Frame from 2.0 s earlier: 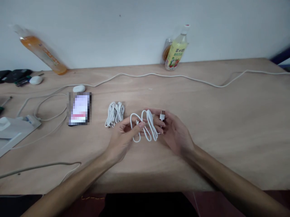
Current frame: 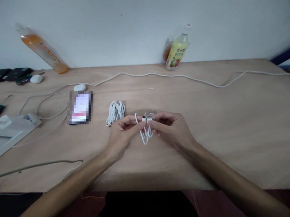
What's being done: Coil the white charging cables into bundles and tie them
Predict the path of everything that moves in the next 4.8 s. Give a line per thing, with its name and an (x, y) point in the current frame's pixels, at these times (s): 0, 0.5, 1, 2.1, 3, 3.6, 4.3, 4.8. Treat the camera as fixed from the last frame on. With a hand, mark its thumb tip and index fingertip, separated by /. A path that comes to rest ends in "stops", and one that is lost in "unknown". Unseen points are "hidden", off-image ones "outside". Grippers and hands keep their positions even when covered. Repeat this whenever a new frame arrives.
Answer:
white USB charging cable: (145, 128) (146, 130) (146, 130) (146, 130) (146, 129) (145, 129) (145, 120) (143, 122)
left hand: (148, 123)/(144, 121) (149, 123)/(144, 122) (149, 123)/(144, 122) (149, 125)/(143, 120) (149, 124)/(144, 120) (148, 123)/(143, 120) (140, 120)/(142, 124) (137, 129)/(139, 129)
right hand: (145, 123)/(148, 123) (145, 124)/(147, 125) (145, 123)/(146, 124) (146, 123)/(145, 122) (146, 123)/(145, 121) (147, 122)/(147, 122) (157, 111)/(154, 112) (155, 112)/(152, 118)

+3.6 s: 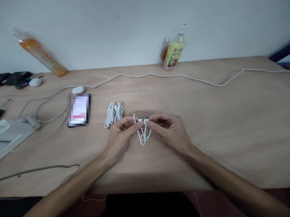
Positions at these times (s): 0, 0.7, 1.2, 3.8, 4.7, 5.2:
white USB charging cable: (143, 130) (143, 121) (141, 123) (137, 128) (142, 131) (147, 137)
left hand: (146, 124)/(141, 121) (138, 120)/(140, 125) (135, 130)/(137, 130) (125, 113)/(130, 123) (146, 121)/(143, 126) (144, 126)/(148, 128)
right hand: (145, 123)/(146, 123) (155, 111)/(152, 112) (153, 113)/(150, 118) (141, 131)/(144, 122) (141, 133)/(141, 119) (146, 131)/(143, 135)

